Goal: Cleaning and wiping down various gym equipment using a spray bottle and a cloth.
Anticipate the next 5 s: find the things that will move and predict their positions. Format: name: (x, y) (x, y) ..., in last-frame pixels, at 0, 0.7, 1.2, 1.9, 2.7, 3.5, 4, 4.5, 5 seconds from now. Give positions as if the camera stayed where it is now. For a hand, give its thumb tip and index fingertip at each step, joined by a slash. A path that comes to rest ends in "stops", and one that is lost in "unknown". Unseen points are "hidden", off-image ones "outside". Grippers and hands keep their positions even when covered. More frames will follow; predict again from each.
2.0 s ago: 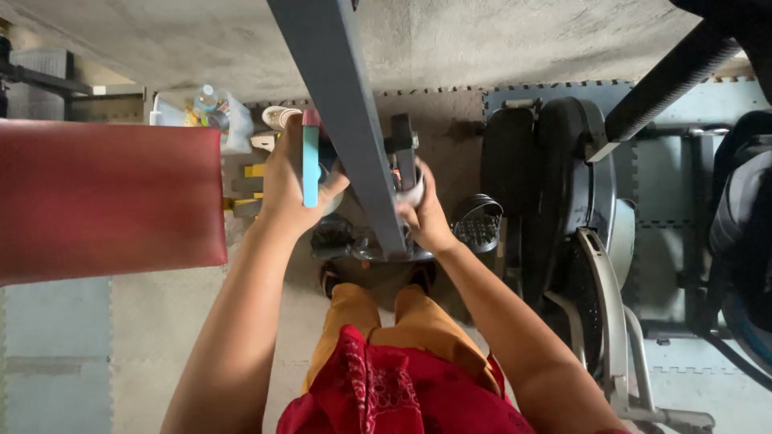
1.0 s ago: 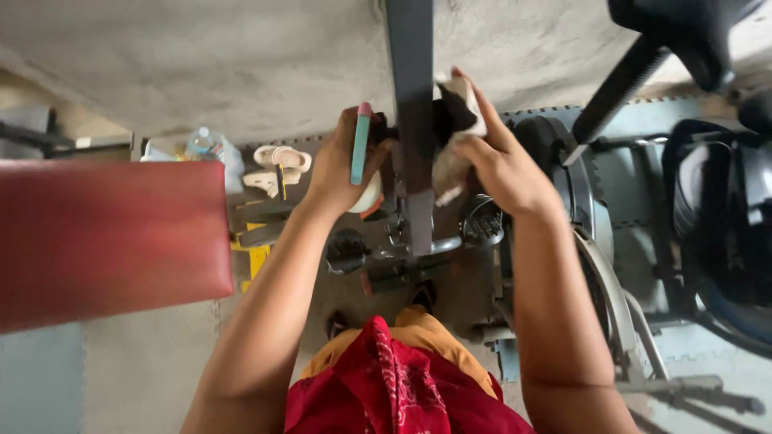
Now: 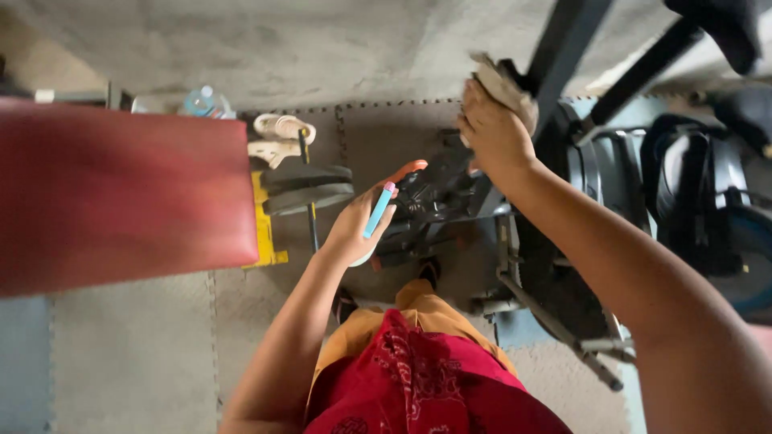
white spray bottle with blue and pink trigger head: (375, 219) (372, 236) (400, 243) (406, 287) (445, 301) (395, 240) (404, 245) (415, 260) (408, 249)
black and grey cleaning cloth: (507, 92) (434, 165) (458, 126) (444, 259) (489, 281) (514, 189) (419, 253) (446, 269) (422, 216)
left hand: (391, 207)/(390, 187) (383, 226)/(371, 211) (413, 240)/(410, 214) (427, 297)/(440, 262) (445, 315)/(441, 266) (394, 248)/(411, 226) (400, 248)/(418, 236) (417, 265)/(426, 251) (412, 251)/(421, 240)
right hand: (460, 167)/(443, 117) (440, 205)/(435, 195) (442, 170)/(446, 167) (436, 275)/(449, 267) (505, 282)/(490, 264) (524, 196)/(505, 188) (433, 264)/(423, 252) (466, 276)/(455, 260) (422, 216)/(430, 217)

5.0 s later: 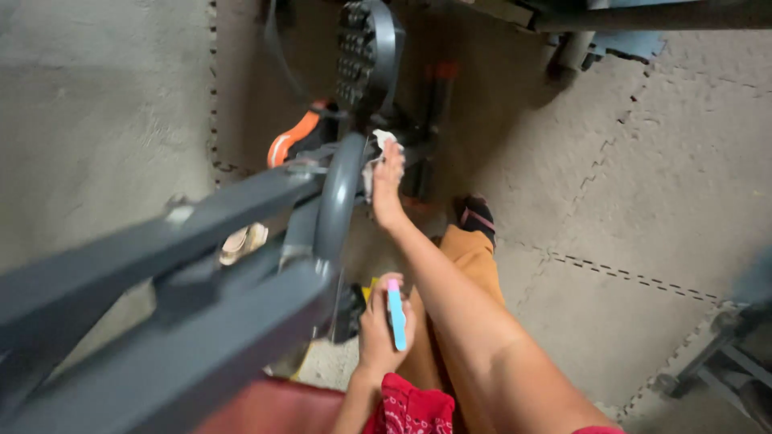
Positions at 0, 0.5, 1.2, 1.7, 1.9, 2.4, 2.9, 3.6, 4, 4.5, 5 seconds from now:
white spray bottle with blue and pink trigger head: (396, 317) (409, 303) (409, 308) (420, 347) (422, 378) outside outside outside outside hidden hidden
black and grey cleaning cloth: (379, 157) (414, 149) (403, 162) (394, 174) (389, 190) (366, 271) outside outside outside hidden hidden
left hand: (404, 302)/(394, 276) (412, 284)/(406, 262) (416, 286)/(408, 270) (423, 327)/(413, 306) (429, 357)/(415, 335) outside/(376, 416) outside outside outside unknown
right hand: (377, 161)/(386, 139) (412, 148)/(411, 138) (396, 138)/(391, 137) (390, 171)/(376, 178) (355, 192)/(343, 205) (371, 251)/(344, 262) outside/(375, 420) outside outside unknown

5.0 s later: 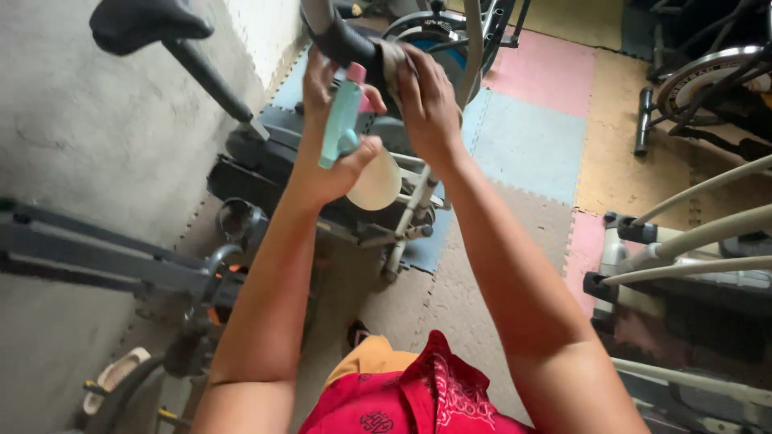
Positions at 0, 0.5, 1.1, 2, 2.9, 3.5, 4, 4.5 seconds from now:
white spray bottle with blue and pink trigger head: (357, 145) (404, 122) (443, 114) (456, 116) (475, 142) (467, 159) (404, 256) (340, 289)
black and grey cleaning cloth: (396, 68) (438, 86) (435, 128) (439, 112) (410, 201) (442, 183) (416, 239) (415, 197)
left hand: (373, 142)/(333, 37) (421, 121)/(423, 78) (457, 111)/(442, 84) (461, 112)/(440, 88) (478, 148)/(478, 128) (470, 161)/(474, 138) (404, 265)/(407, 247) (347, 292)/(349, 270)
right hand: (407, 71)/(404, 48) (452, 87)/(442, 100) (447, 104)/(432, 122) (450, 108)/(439, 114) (419, 190)/(412, 205) (454, 171)/(437, 180) (433, 227)/(416, 236) (387, 204)/(395, 194)

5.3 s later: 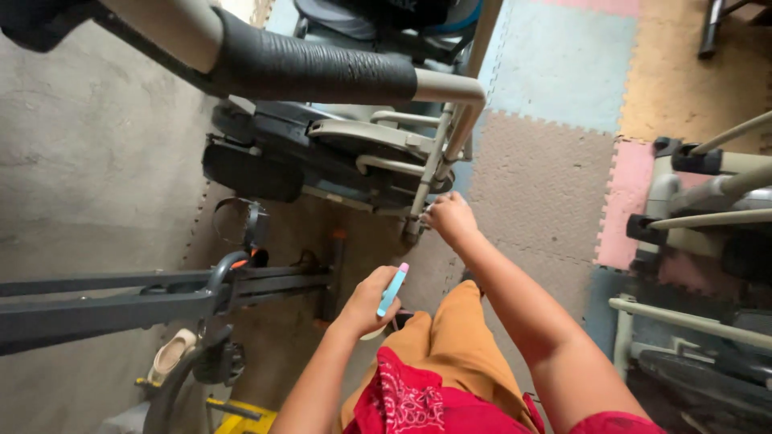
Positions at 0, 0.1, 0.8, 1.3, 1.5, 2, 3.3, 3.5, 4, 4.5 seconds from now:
white spray bottle with blue and pink trigger head: (388, 295) (403, 285) (524, 168) (567, 66) (560, 48) (563, 34) (521, 168) (515, 129) (517, 52) (509, 55)
black and grey cleaning cloth: (431, 213) (437, 217) (544, 78) outside outside (459, 116) (568, 125) (568, 97) (457, 67) (439, 88)
left hand: (397, 298)/(400, 273) (407, 291)/(411, 266) (534, 164)/(536, 121) (553, 30)/outside (551, 23)/outside (556, 19)/outside (536, 171)/(533, 151) (533, 122)/(534, 97) (519, 48)/(516, 22) (514, 49)/(506, 29)
right hand: (428, 219)/(435, 219) (435, 204)/(436, 216) (575, 44)/(539, 46) outside (471, 14)/outside (449, 120)/(450, 104) (594, 121)/(562, 114) (592, 81)/(567, 71) (463, 82)/(453, 65) (436, 83)/(444, 85)

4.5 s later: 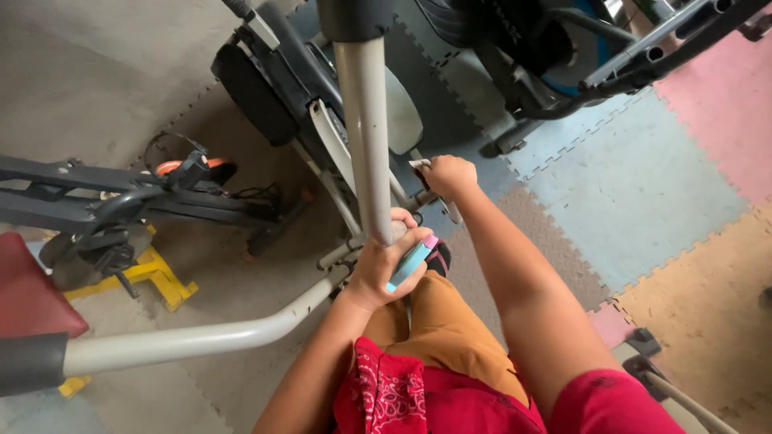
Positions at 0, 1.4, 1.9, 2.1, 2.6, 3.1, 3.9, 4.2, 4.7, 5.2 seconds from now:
white spray bottle with blue and pink trigger head: (410, 264) (408, 266) (419, 309) (440, 332) (505, 310) (619, 274) (761, 65) (734, 40) outside outside
black and grey cleaning cloth: (426, 176) (449, 180) (465, 303) (466, 309) (539, 311) (706, 299) outside hidden (703, 43) (688, 40)
left hand: (425, 258)/(429, 236) (420, 266)/(428, 240) (423, 311)/(430, 287) (447, 343)/(450, 325) (506, 319)/(508, 309) (638, 287)/(663, 254) outside (753, 25)/outside outside outside
right hand: (423, 171)/(435, 175) (420, 204)/(432, 196) (499, 294)/(472, 278) (481, 320)/(467, 323) (534, 317)/(539, 289) (712, 321)/(700, 259) unknown

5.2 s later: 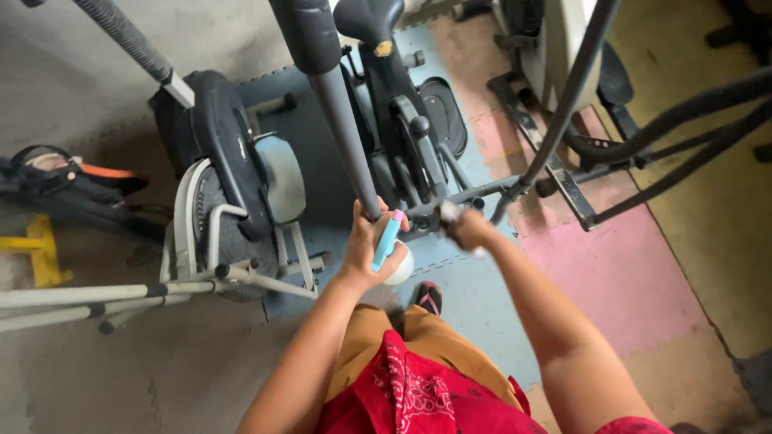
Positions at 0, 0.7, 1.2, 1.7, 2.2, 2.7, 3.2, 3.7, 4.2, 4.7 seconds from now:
white spray bottle with blue and pink trigger head: (392, 250) (392, 226) (392, 231) (392, 232) (392, 229) (392, 237) (374, 259) (366, 290) (447, 370) outside
black and grey cleaning cloth: (451, 219) (410, 204) (415, 202) (427, 156) (426, 159) (416, 197) (324, 115) (399, 221) (490, 368) outside
left hand: (399, 244)/(402, 229) (399, 221)/(405, 210) (397, 225)/(403, 211) (400, 225)/(403, 212) (397, 223)/(404, 208) (398, 235)/(403, 218) (389, 250)/(392, 233) (381, 286)/(389, 249) (459, 376)/(477, 360) outside
right hand: (449, 234)/(454, 226) (395, 234)/(390, 204) (415, 225)/(398, 211) (409, 191)/(418, 161) (429, 182)/(418, 167) (421, 194)/(411, 176) (349, 125)/(366, 75) (409, 229)/(421, 207) (508, 377)/(506, 350) outside

